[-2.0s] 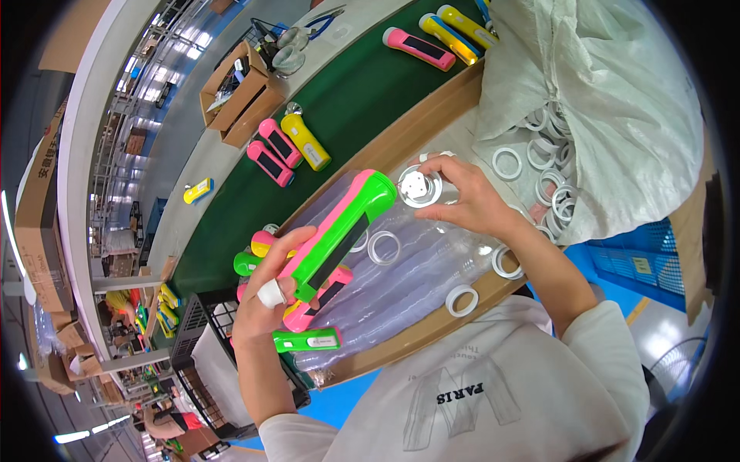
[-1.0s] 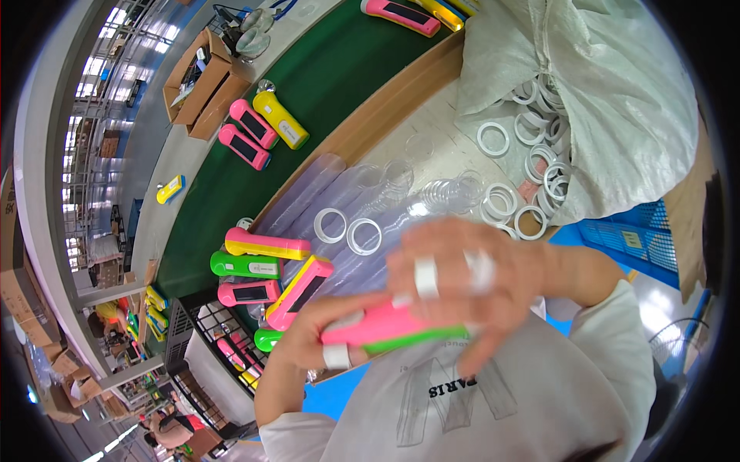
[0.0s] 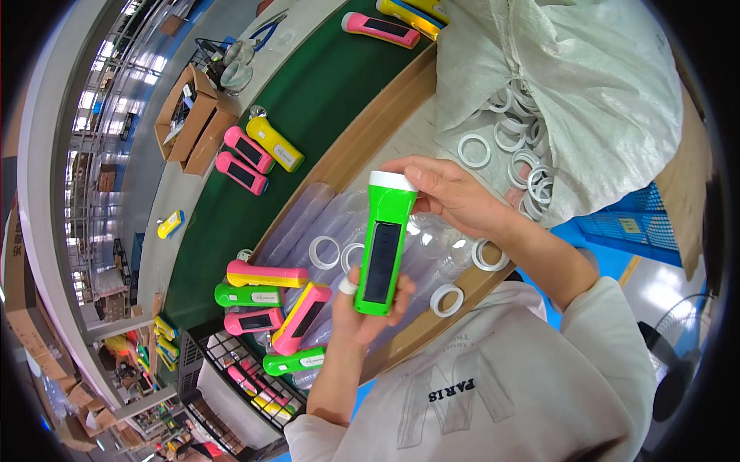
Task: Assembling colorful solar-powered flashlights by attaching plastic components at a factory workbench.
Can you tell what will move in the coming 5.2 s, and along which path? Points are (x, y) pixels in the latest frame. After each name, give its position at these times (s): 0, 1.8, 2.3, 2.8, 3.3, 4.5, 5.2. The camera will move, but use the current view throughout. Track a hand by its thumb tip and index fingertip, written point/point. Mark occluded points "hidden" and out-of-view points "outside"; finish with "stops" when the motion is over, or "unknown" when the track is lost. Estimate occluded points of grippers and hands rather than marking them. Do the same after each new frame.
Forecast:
green and pink flashlight with green panel side: (384, 245) (385, 25) stops
green and yellow flashlight: (274, 143) (288, 140) (359, 222) (349, 205) (382, 227) (390, 289) (399, 289)
white plastic lens ring: (393, 181) (348, 17) stops
white plastic lens ring: hidden (421, 143) (418, 146) (413, 147) (414, 166) hidden (439, 257)
left hand: (346, 267)/(395, 257) (284, 194)/(277, 181) (270, 264)/(294, 247) (281, 251)/(300, 231) (363, 301)/(378, 252) (397, 318)/(381, 281) (397, 313)/(384, 272)
right hand: (413, 164)/(380, 175) (438, 117)/(419, 140) (434, 119)/(404, 133) (426, 124)/(394, 136) (415, 145)/(387, 156) (392, 227)/(374, 247) (414, 231)/(391, 254)

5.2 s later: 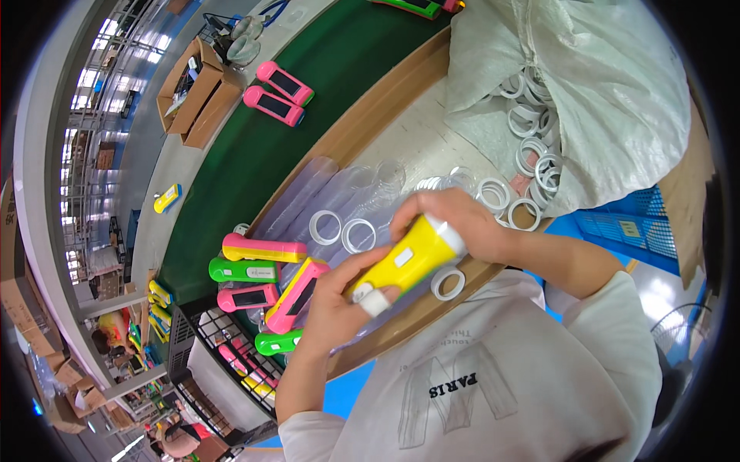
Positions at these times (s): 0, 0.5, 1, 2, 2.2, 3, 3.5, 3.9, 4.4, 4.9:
green and yellow flashlight: (407, 261) (419, 233) (421, 238) (446, 271) (430, 239) (410, 219) (436, 285) (425, 241) (296, 151) (277, 123)
white plastic lens ring: (446, 234) (445, 200) (422, 192) (451, 206) (443, 201) (423, 155) (443, 214) (427, 196) (293, 113) (267, 94)
left hand: (399, 292)/(388, 247) (417, 267)/(405, 227) (448, 275)/(416, 237) (456, 329)/(476, 284) (437, 271)/(415, 243) (368, 235)/(432, 216) (435, 334)/(464, 294) (447, 275)/(421, 246) (316, 172)/(292, 153) (388, 195)/(387, 174)
right hand: (423, 205)/(397, 229) (424, 170)/(416, 205) (422, 190)/(410, 169) (470, 192)/(444, 193) (436, 206)/(450, 193) (448, 138)/(417, 124) (465, 209)/(446, 205) (423, 184)/(425, 190) (507, 134)/(511, 111) (523, 161)/(529, 147)

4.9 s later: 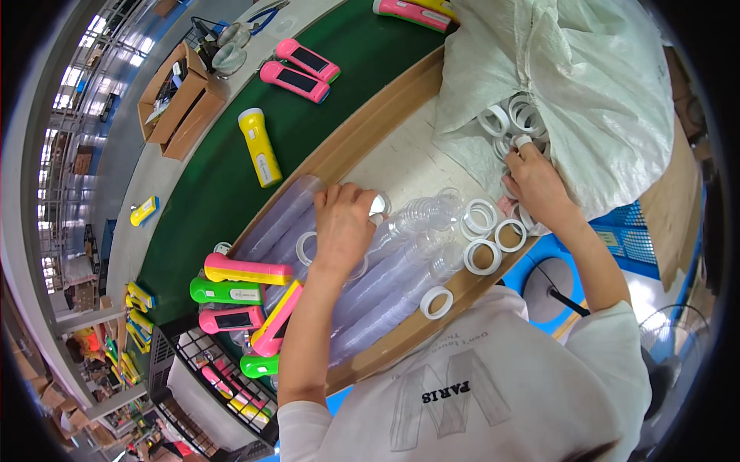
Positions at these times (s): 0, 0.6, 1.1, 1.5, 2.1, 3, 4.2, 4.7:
pink and green flashlight with pink panel side: (308, 60) (308, 60) (308, 60) (308, 60) (293, 100) (386, 253) (400, 241) (398, 257)
pink and blue flashlight: (295, 81) (295, 81) (295, 81) (295, 81) (270, 108) (310, 101) stops
white plastic lens ring: hidden (415, 157) (403, 166) (406, 168) (404, 168) (401, 175) (424, 189) hidden
left hand: (375, 218)/(374, 197) (337, 205)/(334, 198) (351, 176)/(349, 169) (351, 81)/(344, 64) (302, 141)/(301, 126) (356, 319)/(388, 286) (393, 280)/(400, 244) (397, 296)/(392, 262)
right hand: (508, 182)/(514, 168) (411, 191)/(401, 174) (412, 138)/(396, 150) (420, 128)/(412, 160) (423, 125)/(402, 151) (423, 145)/(390, 156) (414, 168)/(399, 194) (414, 185)/(396, 204)

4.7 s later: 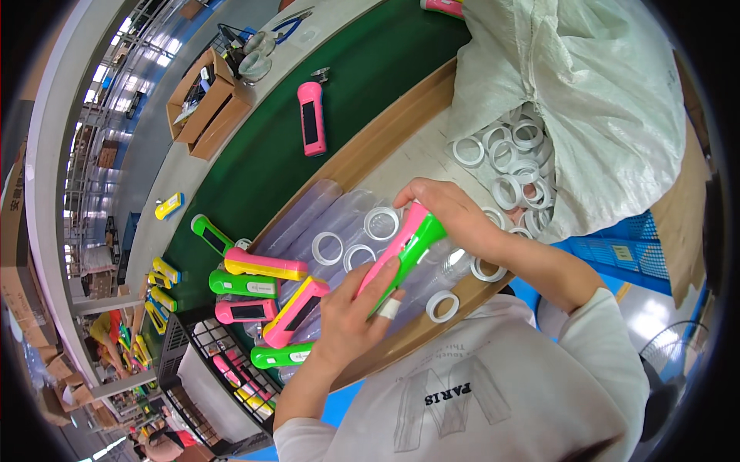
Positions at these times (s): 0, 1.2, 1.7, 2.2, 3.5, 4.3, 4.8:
pink and green flashlight with pink panel side: (399, 256) (407, 268) (405, 255) (426, 300) (291, 90) stops
pink and blue flashlight: (311, 119) (311, 119) (311, 119) (311, 119) (311, 119) (345, 70) (340, 105)
white plastic lens ring: hidden (448, 230) (414, 202) (429, 244) (271, 114) stops
left hand: (400, 295)/(394, 261) (398, 302)/(393, 259) (418, 291)/(384, 258) (447, 335)/(442, 303) (355, 207)/(361, 186) (355, 101)/(352, 83) (297, 191)/(299, 169)
right hand: (416, 189)/(401, 207) (433, 210)/(416, 230) (423, 196)/(400, 184) (443, 242)/(444, 235) (419, 142)/(415, 175) (427, 135)/(412, 160) (428, 136)/(411, 160)

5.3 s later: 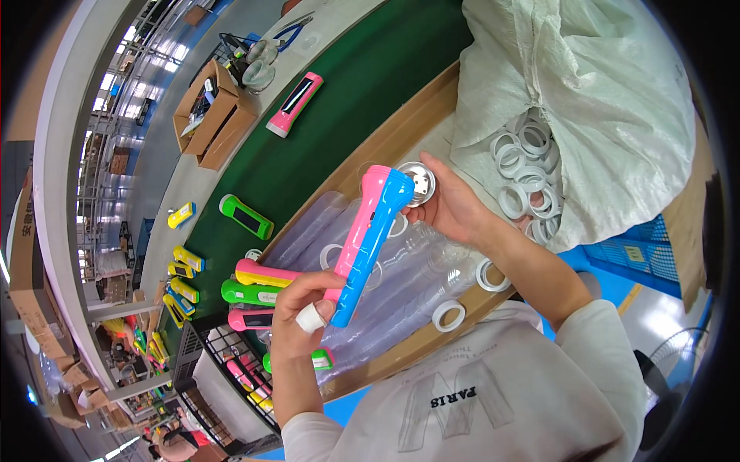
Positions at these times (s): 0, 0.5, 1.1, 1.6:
pink and blue flashlight: (368, 243) (371, 253) (373, 275) (365, 282)
white plastic lens ring: (415, 184) (409, 195) (423, 228) (410, 223)
left hand: (333, 309)/(340, 282) (361, 305)/(368, 262) (377, 299)/(367, 259) (379, 300)/(369, 263)
right hand: (425, 153)/(400, 180) (408, 176)/(389, 193) (415, 204)/(397, 212) (413, 196)/(388, 195)

